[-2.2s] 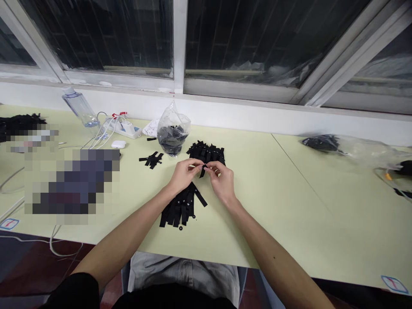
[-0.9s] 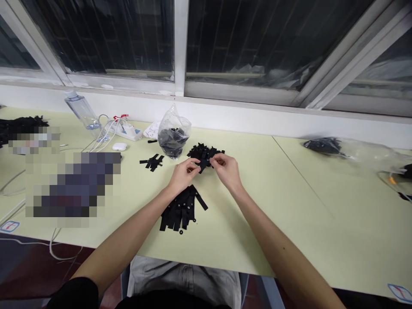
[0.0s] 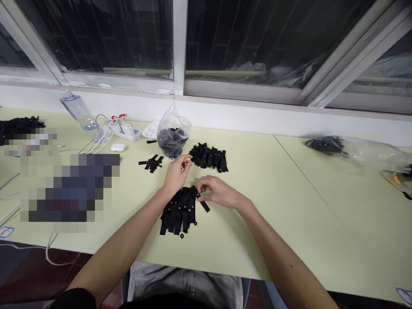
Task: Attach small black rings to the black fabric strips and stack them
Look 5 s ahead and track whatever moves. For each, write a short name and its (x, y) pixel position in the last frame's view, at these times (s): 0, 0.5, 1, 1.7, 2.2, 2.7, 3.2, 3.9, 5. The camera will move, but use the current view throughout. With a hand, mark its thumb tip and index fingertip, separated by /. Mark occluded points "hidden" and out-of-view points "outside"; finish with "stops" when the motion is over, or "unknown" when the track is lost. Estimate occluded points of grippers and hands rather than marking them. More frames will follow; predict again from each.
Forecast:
black fabric strip: (203, 203) (211, 196) (203, 178) (204, 173) (206, 170) (202, 173) (203, 173) (205, 173) (203, 176)
left hand: (191, 163)/(194, 158) (196, 166)/(199, 162) (204, 172)/(207, 172) (202, 173)/(205, 173) (200, 170)/(203, 169) (202, 171)/(205, 170) (203, 171)/(205, 171) stops
right hand: (199, 199)/(202, 196) (208, 192)/(204, 188) (204, 177)/(206, 177) (209, 171)/(206, 170) (214, 173)/(213, 174) (207, 173)/(203, 173) (207, 174)/(205, 174) (209, 172)/(207, 171) (208, 173)/(208, 173)

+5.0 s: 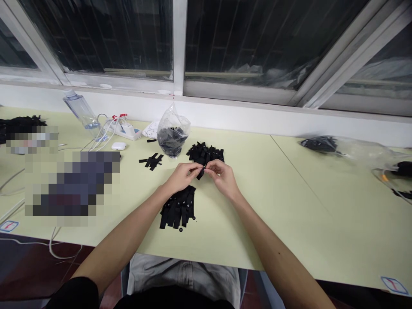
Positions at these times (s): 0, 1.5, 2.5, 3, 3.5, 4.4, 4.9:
left hand: (200, 170)/(205, 170) (200, 173)/(200, 180) (201, 170)/(204, 170) (198, 169)/(198, 170) (198, 177)/(200, 178) (193, 165)/(196, 167) (187, 165)/(197, 167)
right hand: (206, 170)/(206, 170) (208, 173)/(205, 175) (207, 172)/(201, 174) (209, 171)/(205, 173) (205, 178)/(201, 180) stops

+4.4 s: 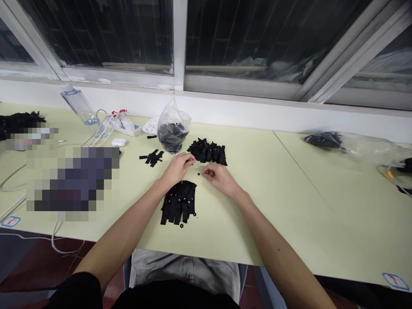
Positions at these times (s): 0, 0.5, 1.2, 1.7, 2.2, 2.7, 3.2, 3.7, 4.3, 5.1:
left hand: (194, 161)/(197, 163) (188, 162)/(197, 163) (196, 163)/(205, 159) (199, 165)/(208, 158) (200, 167)/(208, 156) (203, 170)/(210, 155) (206, 172)/(212, 156) (206, 173)/(214, 158) (199, 174)/(200, 174) (196, 171)/(197, 174)
right hand: (206, 175)/(204, 177) (207, 173)/(205, 174) (207, 167)/(205, 167) (205, 167)/(205, 167) (204, 167)/(205, 168) (207, 165)/(207, 165) (209, 162)/(210, 162) (209, 162)/(211, 160) (211, 162)/(215, 163) (206, 166)/(209, 165)

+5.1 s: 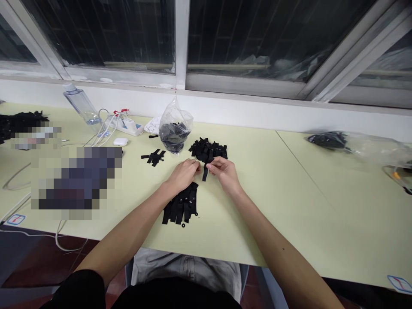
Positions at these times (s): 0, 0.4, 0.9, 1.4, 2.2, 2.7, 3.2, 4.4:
black fabric strip: (205, 173) (205, 173) (206, 174) (205, 174) (205, 173) (205, 173) (206, 174) (217, 145)
small black ring: (198, 169) (204, 165) (204, 165) (205, 166) (205, 166) (206, 166) (207, 166) hidden
left hand: (198, 171)/(199, 173) (203, 164)/(204, 166) (203, 164)/(204, 166) (203, 164)/(205, 166) (203, 164)/(205, 165) (204, 166)/(206, 166) (206, 167)/(208, 167) (200, 163)/(203, 159)
right hand: (208, 166)/(211, 165) (208, 165)/(209, 166) (208, 166)/(208, 166) (208, 166)/(207, 167) (208, 165)/(208, 167) (209, 165)/(208, 167) (211, 167)/(210, 169) (217, 138)/(216, 138)

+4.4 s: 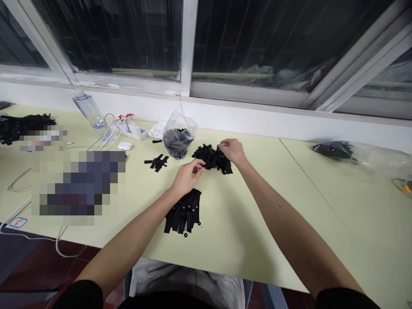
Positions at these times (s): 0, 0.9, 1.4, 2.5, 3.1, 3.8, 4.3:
black fabric strip: hidden (197, 200) (202, 184) (204, 174) (204, 176) (202, 178) (203, 179)
left hand: (204, 170)/(206, 166) (197, 165)/(200, 162) (203, 165)/(205, 168) (207, 169)/(208, 173) (207, 169)/(207, 175) (207, 170)/(206, 178) (208, 171)/(207, 180)
right hand: (221, 145)/(219, 145) (199, 192)/(200, 192) (208, 179)/(208, 179) (212, 171)/(209, 170) (212, 172)/(209, 172) (213, 174)/(209, 174) (213, 174)/(210, 176)

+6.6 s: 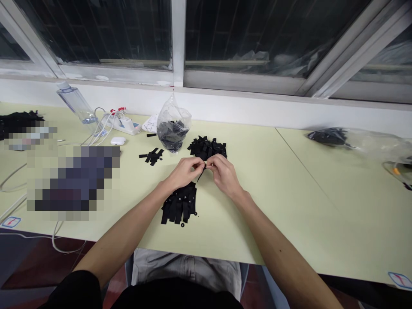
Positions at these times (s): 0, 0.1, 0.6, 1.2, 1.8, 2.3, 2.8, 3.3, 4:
black fabric strip: (201, 174) (201, 174) (201, 174) (200, 169) (196, 173) (185, 154) (183, 155) (183, 159) (194, 161)
small black ring: hidden hidden hidden hidden (186, 171) (186, 171) (186, 171) (187, 168) (203, 160)
left hand: (203, 166)/(203, 172) (203, 167)/(203, 171) (203, 164)/(204, 169) (202, 162)/(202, 169) (201, 170)/(198, 172) (186, 150)/(188, 149) (183, 152)/(183, 153) (184, 153)/(192, 154) (197, 161)/(200, 150)
right hand: (211, 165)/(208, 168) (211, 165)/(208, 168) (210, 166)/(205, 169) (207, 167)/(203, 169) (211, 165)/(207, 167) (209, 166)/(205, 165) (196, 171)/(194, 168) (189, 169)/(187, 172) (204, 159)/(203, 159)

